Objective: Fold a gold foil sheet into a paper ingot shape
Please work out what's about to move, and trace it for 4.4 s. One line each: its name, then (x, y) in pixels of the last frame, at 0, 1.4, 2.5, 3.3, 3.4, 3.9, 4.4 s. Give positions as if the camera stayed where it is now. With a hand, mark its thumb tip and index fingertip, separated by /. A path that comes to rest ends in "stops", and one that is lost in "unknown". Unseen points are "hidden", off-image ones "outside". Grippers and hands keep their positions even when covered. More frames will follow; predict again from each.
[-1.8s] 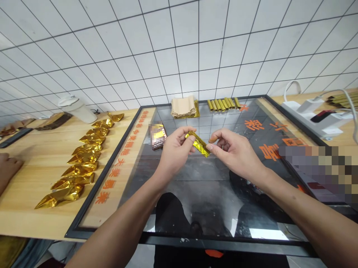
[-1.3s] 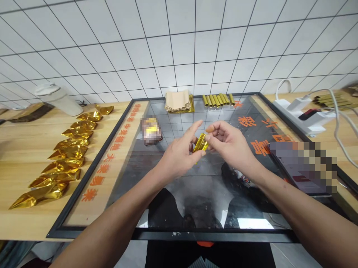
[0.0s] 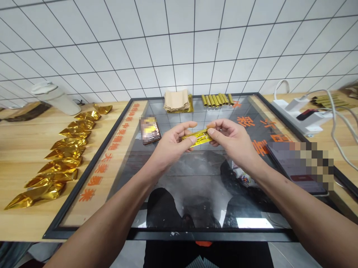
folded gold foil sheet: (199, 138) (200, 131) (198, 134) stops
left hand: (199, 138)/(197, 126) (194, 135)/(190, 132) (193, 137)/(197, 133) (193, 138)/(197, 134) stops
right hand: (206, 131)/(208, 130) (205, 134)/(212, 126) (203, 137)/(209, 133) (203, 137)/(204, 134) (203, 137)/(205, 134) (203, 137)/(207, 136) (202, 137)/(203, 138)

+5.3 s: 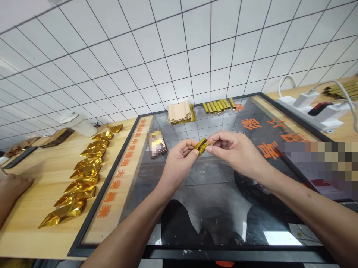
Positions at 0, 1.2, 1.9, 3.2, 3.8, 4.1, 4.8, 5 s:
left hand: (202, 151)/(200, 148) (203, 152)/(203, 149) (198, 149)/(200, 146) (199, 154)/(204, 151) (199, 157)/(207, 146) (201, 155)/(208, 150) (202, 155)/(205, 145) (202, 154)/(206, 145)

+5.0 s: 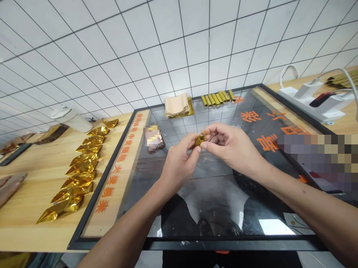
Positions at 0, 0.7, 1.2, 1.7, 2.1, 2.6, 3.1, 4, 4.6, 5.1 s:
folded gold foil sheet: (199, 140) (202, 139) (196, 137) (192, 132) (191, 132) (188, 133) (191, 132) (195, 134) stops
left hand: (200, 148)/(204, 139) (200, 146)/(207, 139) (198, 144)/(197, 133) (195, 139)/(187, 125) (196, 138)/(187, 125) (193, 136)/(187, 128) (188, 132)/(176, 127) (187, 136)/(179, 132) (190, 137)/(180, 137) (193, 140)/(184, 138)
right hand: (202, 145)/(202, 138) (201, 144)/(203, 139) (207, 132)/(209, 125) (206, 135)/(209, 129) (202, 139)/(204, 135) (198, 149)/(201, 138) (199, 142)/(203, 138) (200, 143)/(206, 139) (202, 142)/(206, 140) (203, 138)/(206, 141)

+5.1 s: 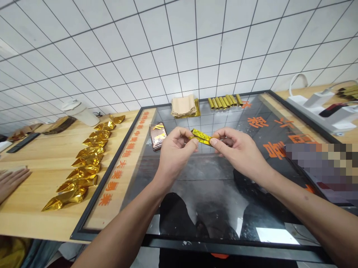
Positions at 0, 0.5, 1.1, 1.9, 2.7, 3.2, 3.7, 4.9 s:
left hand: (201, 141)/(192, 138) (201, 143)/(196, 140) (203, 143)/(196, 137) (207, 144)/(197, 127) (203, 144)/(197, 130) (204, 143)/(197, 130) (205, 141)/(194, 128) (193, 134)/(190, 133)
right hand: (210, 140)/(213, 143) (211, 138)/(214, 144) (210, 140)/(213, 146) (210, 141)/(211, 146) (210, 142)/(210, 147) (209, 142)/(210, 147) (206, 150)/(206, 144) (210, 147)/(208, 142)

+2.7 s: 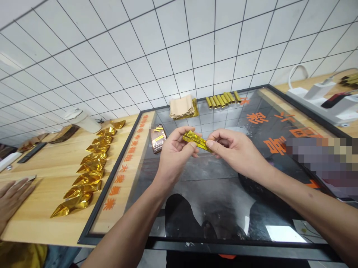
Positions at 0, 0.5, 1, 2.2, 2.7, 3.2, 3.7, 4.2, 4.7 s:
left hand: (200, 144)/(194, 130) (201, 143)/(194, 130) (202, 141)/(191, 128) (189, 135)/(187, 134) (191, 134)/(188, 134) (192, 135)/(184, 133) (193, 135)/(180, 131) (200, 140)/(195, 127) (204, 146)/(203, 135)
right hand: (207, 142)/(208, 147) (206, 142)/(208, 147) (205, 150)/(205, 144) (209, 146)/(206, 141) (208, 146)/(206, 141) (208, 148)/(205, 142) (211, 148)/(203, 138) (210, 145)/(205, 139) (204, 152)/(204, 148)

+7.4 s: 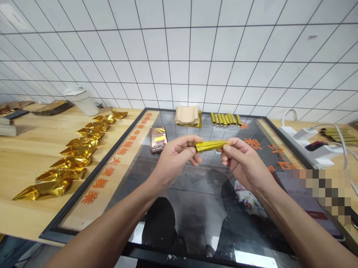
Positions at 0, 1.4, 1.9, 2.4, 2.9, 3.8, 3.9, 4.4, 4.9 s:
folded gold foil sheet: (210, 146) (208, 144) (211, 150) (211, 151) (209, 154) stops
left hand: (199, 151)/(203, 142) (203, 147)/(202, 142) (208, 154)/(207, 149) (209, 155)/(208, 150) (209, 156)/(208, 151) (203, 150)/(197, 149) (204, 151)/(200, 151) (204, 153)/(202, 154) (202, 153)/(201, 154)
right hand: (223, 145)/(227, 147) (221, 147)/(228, 140) (210, 163)/(211, 159) (216, 158)/(211, 157) (216, 158)/(212, 157) (217, 157)/(215, 161) (217, 157)/(215, 161) (215, 158)/(211, 155) (215, 158)/(209, 151)

